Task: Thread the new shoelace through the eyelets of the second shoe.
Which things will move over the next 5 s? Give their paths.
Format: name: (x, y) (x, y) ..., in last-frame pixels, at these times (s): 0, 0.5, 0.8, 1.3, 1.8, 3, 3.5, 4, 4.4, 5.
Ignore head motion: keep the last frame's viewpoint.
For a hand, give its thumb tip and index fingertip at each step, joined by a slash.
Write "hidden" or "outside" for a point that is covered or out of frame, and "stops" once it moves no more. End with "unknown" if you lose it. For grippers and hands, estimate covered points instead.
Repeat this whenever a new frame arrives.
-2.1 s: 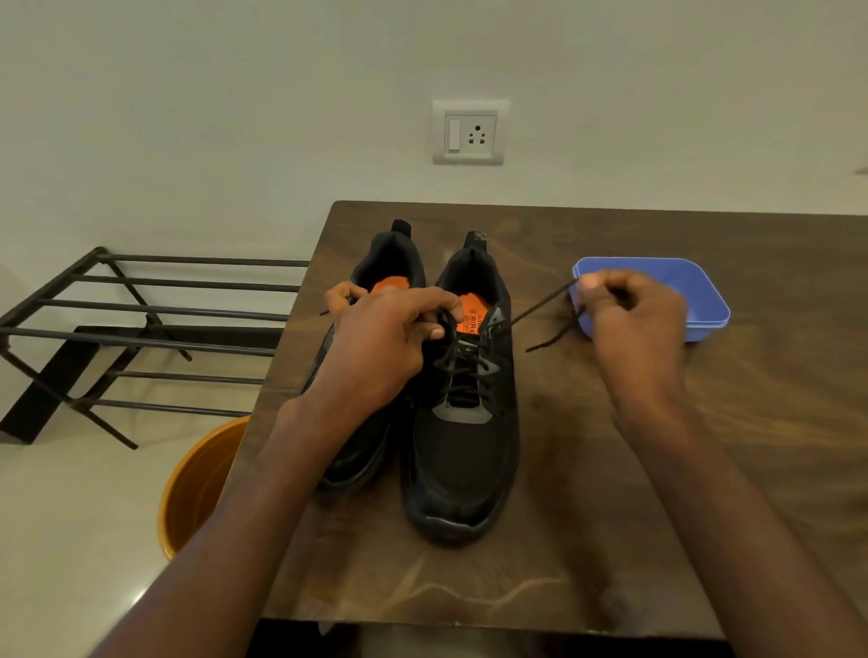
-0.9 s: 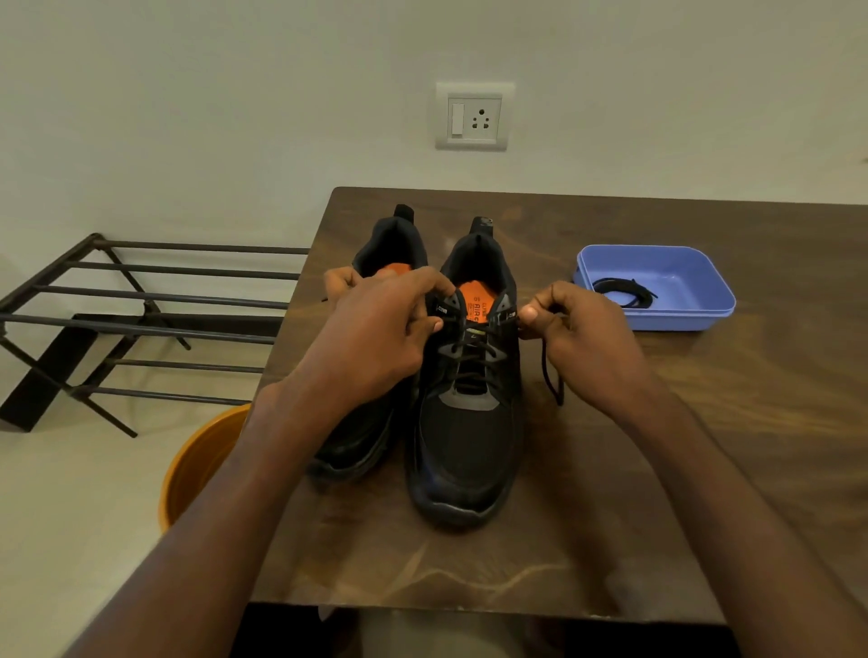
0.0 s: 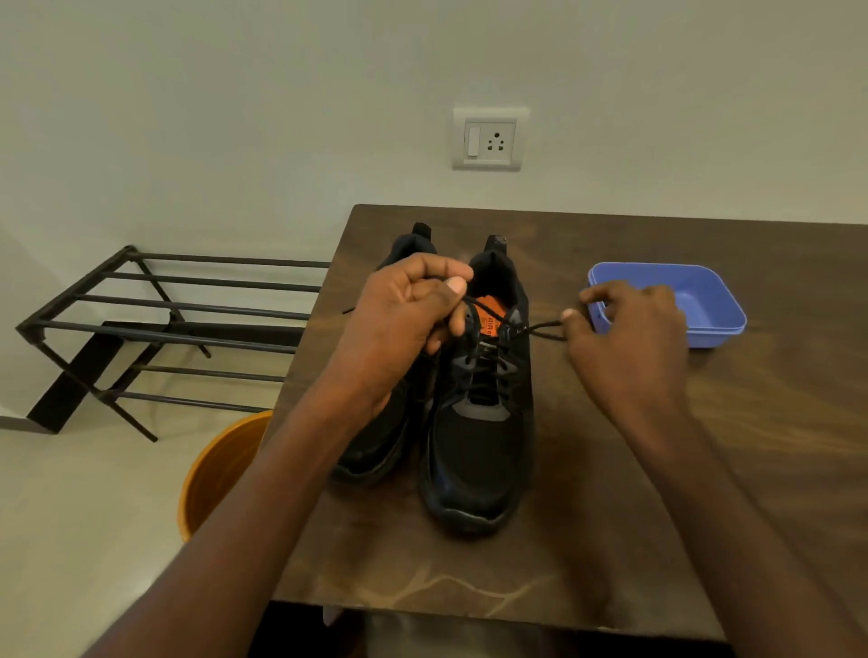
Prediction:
black shoelace: (499, 332) (487, 347) (492, 346) (486, 344) (482, 350) (460, 332) (458, 331) (450, 316) (466, 332) (496, 332)
left hand: (453, 283)/(465, 279) (469, 286)/(481, 286) (451, 302)/(483, 277) (452, 310)/(474, 293) (451, 309)/(472, 293) (392, 235)/(411, 243) (412, 268)/(422, 268) (419, 288)/(423, 272) (387, 301)/(407, 279) (511, 288)/(512, 305)
right hand: (574, 311)/(581, 296) (498, 306)/(496, 279) (523, 295)/(514, 281) (497, 307)/(491, 295) (480, 314)/(478, 304) (464, 342)/(480, 302) (464, 345)/(482, 307) (430, 326)/(449, 341) (498, 341)/(493, 317) (573, 255)/(552, 298)

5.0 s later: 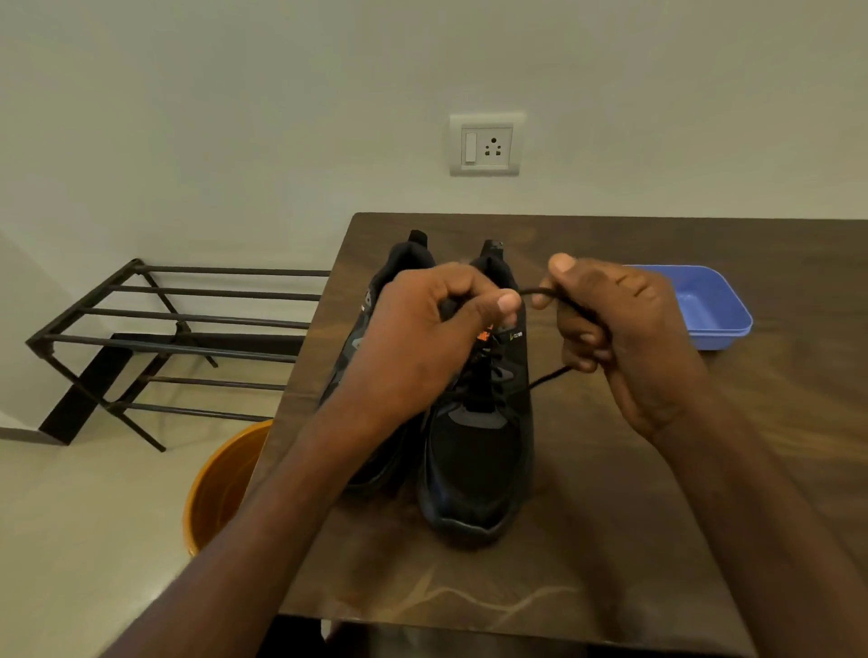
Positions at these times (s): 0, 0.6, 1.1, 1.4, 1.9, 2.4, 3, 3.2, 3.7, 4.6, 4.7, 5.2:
black shoelace: (491, 339) (483, 339) (482, 342) (483, 347) (487, 354) (487, 356) (496, 350) (483, 348) stops
left hand: (505, 295)/(507, 312) (450, 316)/(460, 326) (469, 312)/(478, 310) (479, 307)/(481, 297) (485, 311)/(489, 310) (493, 315)/(505, 317) (482, 318)/(494, 308) (433, 306)/(457, 290) (448, 311)/(453, 321) (442, 311)/(447, 319) (447, 309)/(450, 317) (454, 310)/(454, 318)
right hand: (567, 260)/(547, 304) (550, 280)/(540, 278) (516, 298)/(513, 283) (508, 300)/(494, 285) (520, 334)/(487, 307) (521, 334)/(505, 312) (529, 323)/(518, 311) (512, 327)/(511, 324) (579, 294)/(588, 276) (618, 285)/(621, 287) (564, 297)/(581, 281) (540, 319)/(554, 305)

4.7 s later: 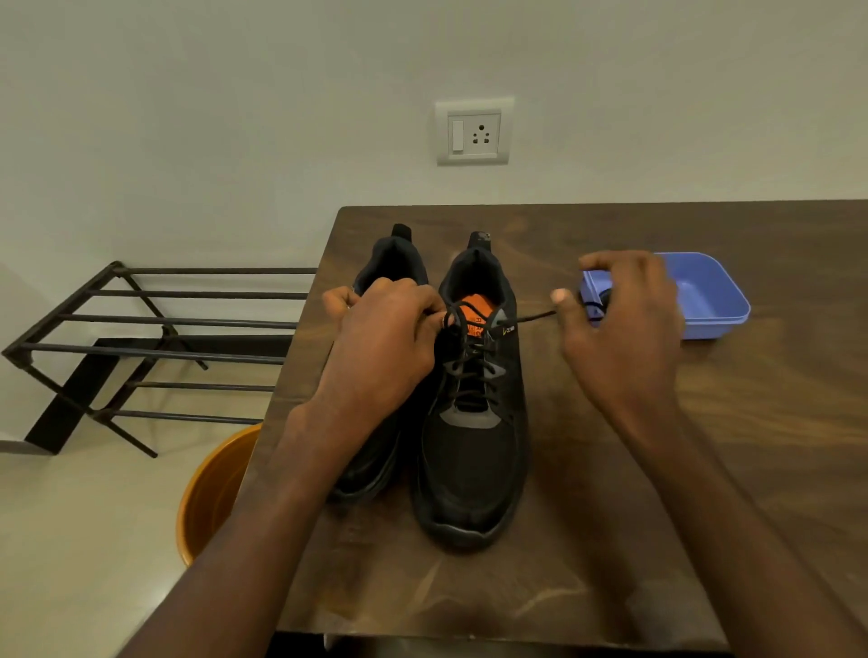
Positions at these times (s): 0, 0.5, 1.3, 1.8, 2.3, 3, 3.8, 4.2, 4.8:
black shoelace: (480, 345) (479, 343) (455, 365) (450, 351) (470, 356) (484, 327) (470, 339) stops
left hand: (437, 307)/(441, 316) (445, 308)/(445, 316) (464, 283)/(447, 340) (442, 292)/(446, 331) (476, 309)/(469, 306) (487, 335)/(504, 309) (449, 273)/(450, 289) (452, 265)/(468, 295) (402, 304)/(400, 308)
right hand: (558, 291)/(576, 273) (534, 314)/(548, 299) (475, 340)/(452, 347) (461, 326)/(457, 332) (474, 324)/(464, 309) (511, 288)/(495, 282) (505, 283)/(500, 277) (549, 250)/(547, 297) (569, 314)/(567, 313)

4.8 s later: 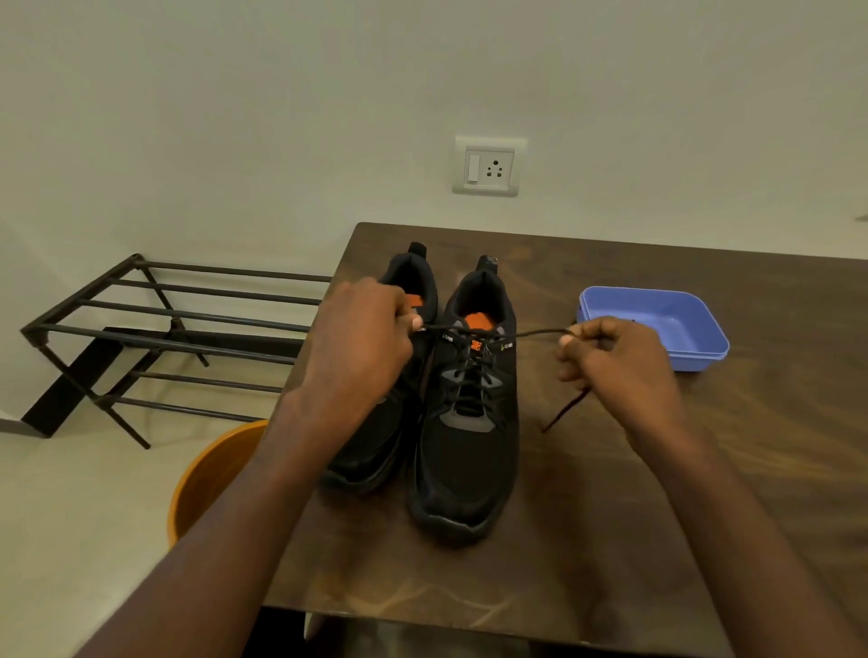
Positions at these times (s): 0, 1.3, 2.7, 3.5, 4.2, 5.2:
black shoelace: (475, 347) (474, 358) (463, 370) (475, 354) (470, 376) (476, 346)
left hand: (414, 314)/(411, 318) (451, 318)/(454, 314) (454, 292)/(465, 307) (467, 318)/(472, 302) (430, 362)/(457, 378) (447, 262)/(463, 299)
right hand: (563, 335)/(562, 335) (514, 327)/(495, 331) (471, 344)/(466, 326) (495, 320)/(483, 306) (472, 340)/(476, 330) (542, 276)/(523, 299)

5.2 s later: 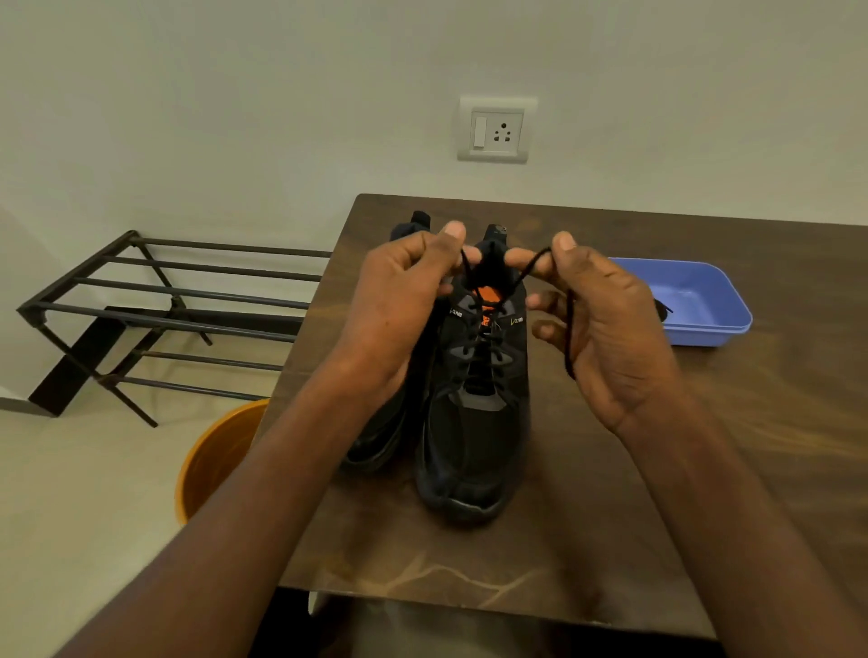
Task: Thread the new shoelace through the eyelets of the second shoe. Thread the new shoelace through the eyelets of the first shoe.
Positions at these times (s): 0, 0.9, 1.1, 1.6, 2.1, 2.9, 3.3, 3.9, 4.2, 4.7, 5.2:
black shoelace: (659, 309) (659, 309) (659, 309) (659, 309) (659, 309) (659, 309) (659, 309) (659, 309) (659, 309) (659, 309) (630, 304)
black sneaker with orange tongue: (477, 383) (477, 383) (477, 383) (477, 383) (477, 383) (477, 383) (477, 383) (486, 354) (489, 354) (499, 360) (499, 360)
left hand: (454, 228)/(471, 269) (492, 299)/(487, 299) (491, 294)/(482, 291) (479, 307)/(472, 306) (482, 298)/(469, 294) (436, 291)/(412, 297) (428, 288)/(415, 289) (418, 375)/(343, 317) (429, 369)/(348, 317) (589, 331)/(574, 293) (579, 343)/(571, 315)
right hand: (557, 242)/(536, 267) (513, 290)/(502, 286) (508, 274)/(495, 288) (517, 269)/(499, 294) (502, 269)/(501, 283) (582, 336)/(574, 341) (580, 354)/(571, 352) (458, 386)/(509, 303) (464, 385)/(514, 307) (659, 298)/(641, 277) (639, 303)/(645, 306)

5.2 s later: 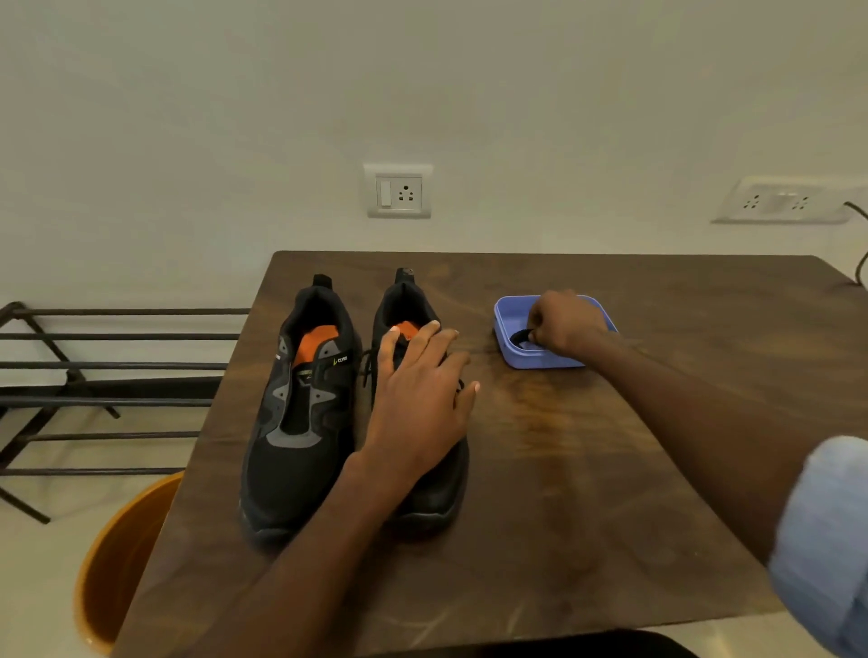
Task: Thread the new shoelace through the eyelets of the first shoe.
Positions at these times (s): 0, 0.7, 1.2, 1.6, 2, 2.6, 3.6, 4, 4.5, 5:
black shoelace: (525, 338) (376, 402) (380, 417) (401, 404) (399, 415) (480, 407) (523, 445) (506, 444) stops
left hand: (478, 379)/(471, 355) (341, 387)/(361, 384) (326, 368)/(349, 359) (343, 375)/(350, 357) (335, 385)/(345, 352) (182, 334)/(177, 339) (292, 366)/(295, 363) (292, 364)/(295, 376) (313, 431)/(306, 403) (311, 428)/(305, 415)
right hand: (535, 335)/(541, 337) (410, 341)/(410, 344) (489, 361)/(499, 332) (458, 351)/(443, 346) (450, 365)/(451, 326) (543, 311)/(524, 327) (407, 383)/(413, 345) (349, 367)/(324, 365) (347, 423)/(332, 402) (328, 421)/(326, 415)

